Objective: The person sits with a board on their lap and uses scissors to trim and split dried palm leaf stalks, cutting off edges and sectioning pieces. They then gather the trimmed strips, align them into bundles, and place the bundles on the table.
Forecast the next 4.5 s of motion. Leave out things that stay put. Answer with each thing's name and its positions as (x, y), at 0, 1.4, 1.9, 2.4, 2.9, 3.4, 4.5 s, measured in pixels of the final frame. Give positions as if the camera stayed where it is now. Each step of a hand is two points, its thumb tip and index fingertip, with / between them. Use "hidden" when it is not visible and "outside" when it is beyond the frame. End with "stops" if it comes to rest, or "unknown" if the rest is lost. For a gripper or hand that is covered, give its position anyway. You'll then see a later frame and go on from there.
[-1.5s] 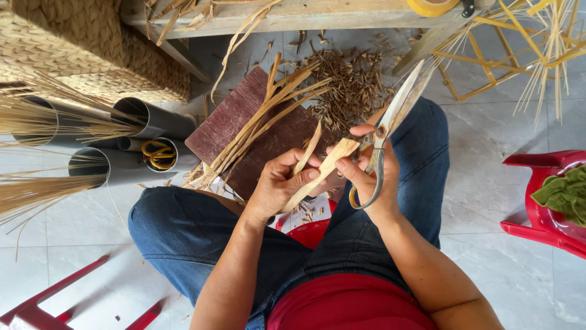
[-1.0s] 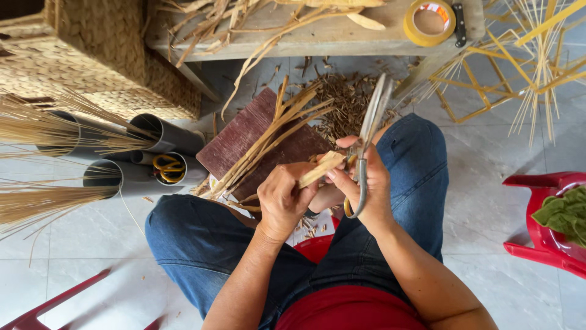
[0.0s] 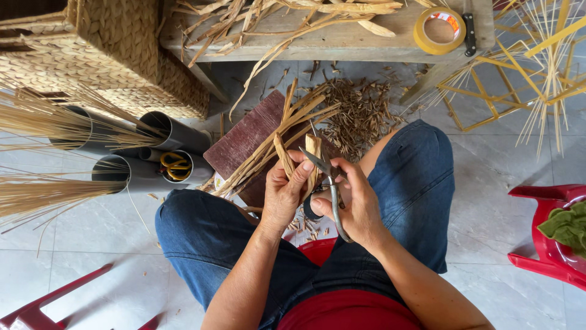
large metal scissors: (330, 176) (366, 163) (357, 165) (384, 151) (384, 146) (360, 179) (386, 159)
bunch of dried palm leaf stalks: (298, 163) (271, 134) (281, 143) (269, 163) (289, 180) (293, 174) (308, 182)
left hand: (309, 162)/(314, 161) (288, 136)/(286, 139) (293, 147)/(292, 142) (282, 172)/(278, 165) (310, 185)/(309, 168) (314, 177)/(315, 168) (324, 192)/(333, 184)
right hand: (312, 202)/(333, 161) (354, 170)/(350, 164) (344, 170)/(341, 165) (358, 163)/(368, 146) (350, 167)/(362, 141) (348, 211)/(354, 171) (349, 184)/(364, 153)

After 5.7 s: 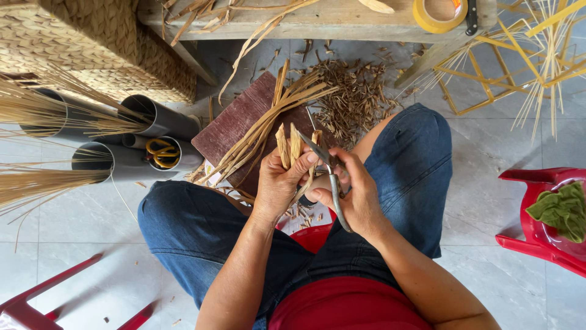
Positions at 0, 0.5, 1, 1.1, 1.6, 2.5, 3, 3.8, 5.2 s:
large metal scissors: (330, 167) (332, 165) (357, 147) (354, 148) (345, 152) (400, 118) (372, 133) (333, 163) (359, 153)
bunch of dried palm leaf stalks: (293, 154) (300, 153) (241, 109) (257, 106) (275, 117) (282, 169) (301, 162) (286, 151) (259, 128)
left hand: (312, 156)/(312, 152) (318, 157)/(320, 157) (263, 109)/(266, 111) (267, 112)/(268, 111) (283, 125)/(276, 118) (293, 177)/(283, 178) (325, 170)/(325, 160) (302, 150)/(304, 143) (269, 118)/(275, 120)
right hand: (310, 194)/(331, 152) (315, 186)/(324, 158) (347, 152)/(341, 146) (344, 154)/(338, 148) (335, 156)/(331, 152) (367, 137)/(379, 114) (338, 157)/(355, 125) (315, 197)/(334, 150) (344, 163)/(343, 153)

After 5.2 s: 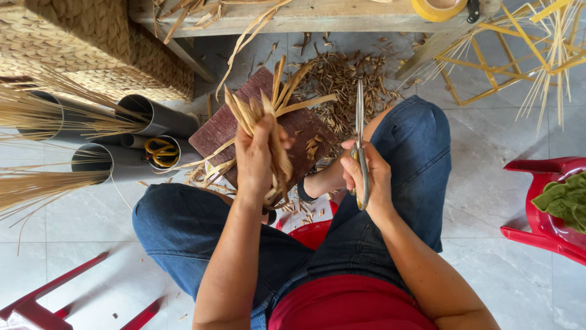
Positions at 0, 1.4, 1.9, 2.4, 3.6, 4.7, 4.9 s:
large metal scissors: (359, 147) (314, 140) (272, 135) (271, 136) (320, 148) (318, 146) (360, 113)
bunch of dried palm leaf stalks: (256, 124) (216, 143) (133, 125) hidden (238, 118) (265, 134) (272, 149)
left hand: (267, 114)/(273, 116) (227, 140)/(224, 132) (139, 131)/(148, 124) unknown
right hand: (344, 157)/(343, 147) (304, 149)/(307, 135) (279, 153)/(272, 125) (277, 153)/(272, 125) (314, 150)/(315, 139) (308, 142)/(306, 136) (343, 123)/(349, 112)

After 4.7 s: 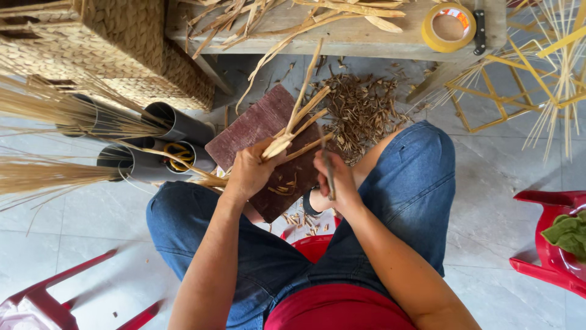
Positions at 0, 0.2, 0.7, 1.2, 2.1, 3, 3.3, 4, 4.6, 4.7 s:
large metal scissors: (327, 163) (370, 135) (378, 134) (378, 151) (334, 165) (302, 170) (301, 167) (324, 153) stops
bunch of dried palm leaf stalks: (277, 148) (283, 163) (283, 149) (284, 148) (254, 127) (265, 136) (257, 115) (270, 133) (278, 136) (278, 137)
left hand: (282, 154)/(281, 140) (291, 172)/(294, 159) (305, 165)/(308, 154) (309, 160)/(310, 145) (269, 128)/(273, 127) (266, 143)/(260, 139) (267, 117)/(256, 120) (285, 133)/(291, 124) (295, 142)/(301, 132) (297, 143)/(301, 132)
right hand: (318, 159)/(316, 153) (353, 143)/(359, 133) (346, 152)/(362, 130) (358, 180)/(364, 143) (327, 183)/(331, 160) (290, 177)/(294, 154) (293, 173)/(296, 160) (314, 183)/(324, 143) (312, 186)/(323, 145) (309, 184)/(322, 144)

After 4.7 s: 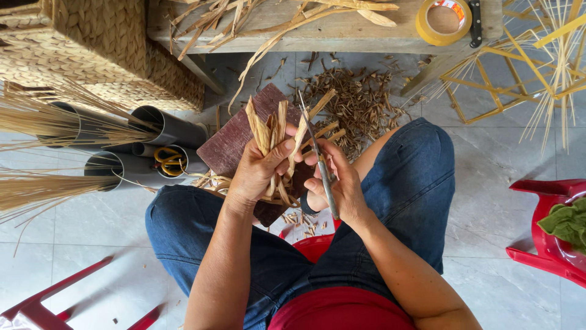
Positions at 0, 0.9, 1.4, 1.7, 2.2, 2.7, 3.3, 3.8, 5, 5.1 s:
large metal scissors: (319, 154) (318, 155) (334, 153) (373, 146) (329, 164) (343, 152) (323, 155) (323, 159) (353, 149) (340, 153)
bunch of dried palm leaf stalks: (271, 138) (286, 140) (295, 145) (282, 122) (299, 144) (288, 132) (293, 133) (295, 136) stops
left hand: (291, 143)/(295, 131) (307, 144)/(307, 145) (311, 147)/(312, 148) (299, 129)/(293, 123) (304, 153)/(298, 142) (299, 146)/(291, 142) (310, 139)/(311, 138) (314, 144)/(314, 149) (308, 151)/(302, 145) (308, 151)/(302, 145)
right hand: (305, 184)/(316, 142) (297, 181)/(321, 141) (317, 171)/(329, 144) (359, 143)/(362, 134) (319, 163)/(320, 159) (330, 156)/(341, 138) (306, 171)/(324, 144) (307, 171)/(319, 146) (338, 152)/(348, 138) (324, 159)/(339, 137)

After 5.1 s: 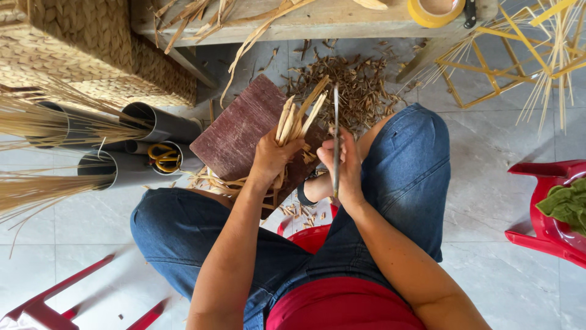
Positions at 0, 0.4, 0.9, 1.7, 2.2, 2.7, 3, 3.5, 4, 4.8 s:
large metal scissors: (336, 142) (327, 146) (327, 146) (329, 146) (345, 138) (363, 129) (357, 123) (326, 144) (327, 145) (340, 136)
bunch of dried palm leaf stalks: (289, 128) (284, 128) (285, 127) (299, 130) (291, 123) (302, 138) (295, 134) (280, 125) (292, 130) (292, 128)
left hand: (303, 141)/(297, 136) (300, 135)/(301, 136) (303, 131)/(301, 133) (313, 137)/(311, 135) (300, 131)/(286, 127) (309, 156)/(301, 143) (309, 151)/(305, 141) (304, 133)/(302, 122) (314, 141)/(312, 129) (312, 137)/(308, 123)
right hand: (320, 149)/(334, 126) (311, 159)/(319, 132) (311, 160)/(319, 132) (314, 156)/(319, 139) (330, 139)/(336, 131) (340, 128)/(355, 119) (332, 138)/(350, 115) (307, 163)/(319, 131) (309, 162)/(325, 128) (322, 151)/(330, 130)

